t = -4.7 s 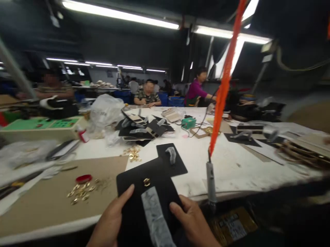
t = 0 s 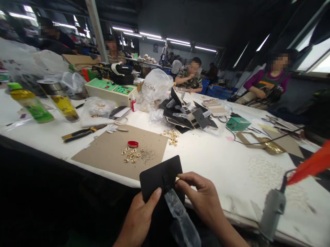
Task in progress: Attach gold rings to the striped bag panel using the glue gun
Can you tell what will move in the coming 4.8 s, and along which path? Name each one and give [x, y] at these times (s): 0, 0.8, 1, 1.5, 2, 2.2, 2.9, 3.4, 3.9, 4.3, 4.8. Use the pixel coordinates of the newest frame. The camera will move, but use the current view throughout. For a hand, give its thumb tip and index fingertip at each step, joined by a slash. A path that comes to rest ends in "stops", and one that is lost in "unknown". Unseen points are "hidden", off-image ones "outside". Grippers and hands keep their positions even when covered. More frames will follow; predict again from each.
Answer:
black and beige striped bag panel: [165, 196] [193, 228] [196, 233] outside outside outside outside [201, 228] [196, 226] [195, 230] [196, 211]
gold ring: [177, 179] [200, 225] [204, 229] [203, 233] outside outside outside hidden hidden hidden hidden
left hand: [162, 189]/[166, 185] outside/[192, 222] outside/[193, 223] unknown
right hand: [180, 179]/[178, 179] [203, 229]/[201, 229] [208, 235]/[204, 234] outside outside outside outside [202, 209]/[199, 210] [198, 189]/[197, 188] [197, 188]/[196, 186] [230, 201]/[227, 197]

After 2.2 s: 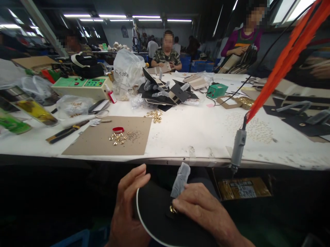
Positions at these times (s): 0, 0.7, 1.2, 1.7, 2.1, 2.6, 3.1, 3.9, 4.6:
black and beige striped bag panel: [161, 216] [180, 207] [177, 170] [179, 174] [177, 177] [178, 164] [179, 156] [178, 163] [175, 173]
gold ring: [173, 209] [177, 196] hidden hidden hidden hidden hidden hidden hidden
left hand: [159, 201]/[148, 180] [171, 209]/[172, 200] [172, 158]/[171, 154] [173, 149]/[171, 143] [173, 151]/[175, 140] [176, 148]/[175, 145] [174, 148]/[173, 145] [173, 151]/[174, 146] [176, 153]/[175, 147]
right hand: [186, 221]/[174, 206] [182, 205]/[175, 202] [176, 158]/[175, 160] [178, 149]/[178, 149] [177, 149]/[177, 148] [199, 147]/[199, 146] [243, 135]/[241, 134] [243, 139]/[241, 142] [175, 146]/[175, 149]

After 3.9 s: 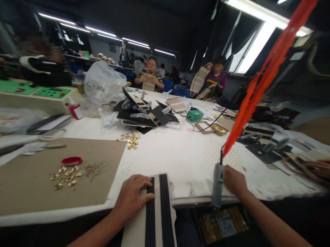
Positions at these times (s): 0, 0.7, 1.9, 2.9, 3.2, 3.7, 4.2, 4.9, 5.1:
black and beige striped bag panel: [154, 216] [149, 241] [144, 233] [153, 236] [151, 236] stops
grey glue gun tool with orange strap: [218, 186] [218, 186] hidden [195, 168] [171, 163] [168, 165] stops
left hand: [149, 195]/[150, 188] [153, 200]/[151, 190] [154, 208]/[154, 192] [154, 198]/[154, 187] [155, 199]/[154, 187] [155, 199]/[153, 189] [154, 199]/[154, 188] [154, 198]/[154, 189] [155, 196]/[154, 190]
right hand: [222, 171]/[221, 175] [152, 192]/[151, 196] unknown

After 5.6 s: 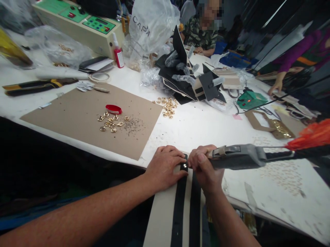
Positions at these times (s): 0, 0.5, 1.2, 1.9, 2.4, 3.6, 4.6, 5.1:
black and beige striped bag panel: [176, 209] [176, 209] [178, 204] [175, 196] [187, 184] outside hidden hidden
gold ring: hidden hidden hidden hidden [189, 164] hidden outside outside
grey glue gun tool with orange strap: [232, 157] [227, 148] [260, 191] stops
left hand: [187, 173]/[188, 166] [186, 173]/[190, 163] [184, 171]/[186, 155] [181, 171]/[178, 139] [178, 172]/[183, 169] outside unknown
right hand: [198, 153]/[200, 158] [204, 146]/[204, 145] [263, 200]/[285, 190] [190, 169]/[195, 170] [203, 177]/[200, 183] [186, 166]/[184, 164] outside outside

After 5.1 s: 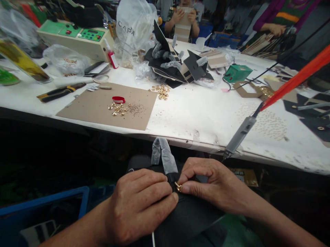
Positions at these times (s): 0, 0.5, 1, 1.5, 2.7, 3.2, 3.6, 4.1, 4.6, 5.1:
black and beige striped bag panel: [186, 209] [185, 210] [180, 205] [175, 199] [165, 154] [164, 156] [163, 156] [173, 143] [164, 155] [164, 157]
grey glue gun tool with orange strap: [240, 136] [240, 136] [240, 136] [240, 136] [240, 136] [240, 136] [240, 136] [240, 136] [234, 136] [234, 113]
left hand: [172, 200]/[177, 201] [171, 198]/[179, 195] [171, 193]/[180, 188] [173, 191]/[180, 190] [176, 133]/[173, 129] [175, 133]/[172, 128] [172, 130]/[174, 115] [176, 129]/[177, 128] [175, 132]/[176, 130] [175, 134]/[176, 130]
right hand: [179, 190]/[181, 192] [180, 188]/[180, 194] [194, 220]/[177, 182] [188, 187]/[176, 183] [179, 134]/[182, 135] [178, 133]/[179, 133] [177, 133]/[178, 132] [178, 131]/[180, 123] [237, 132]/[245, 133] [212, 109]/[215, 112]

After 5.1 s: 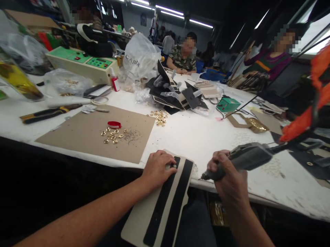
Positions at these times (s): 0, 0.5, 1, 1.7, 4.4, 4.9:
grey glue gun tool with orange strap: [240, 160] [207, 146] [203, 148] [195, 148] hidden hidden
right hand: [218, 155]/[219, 156] [183, 145]/[184, 152] [179, 148]/[181, 155] [172, 152]/[176, 157] [117, 139]/[120, 141] [128, 145]/[129, 145]

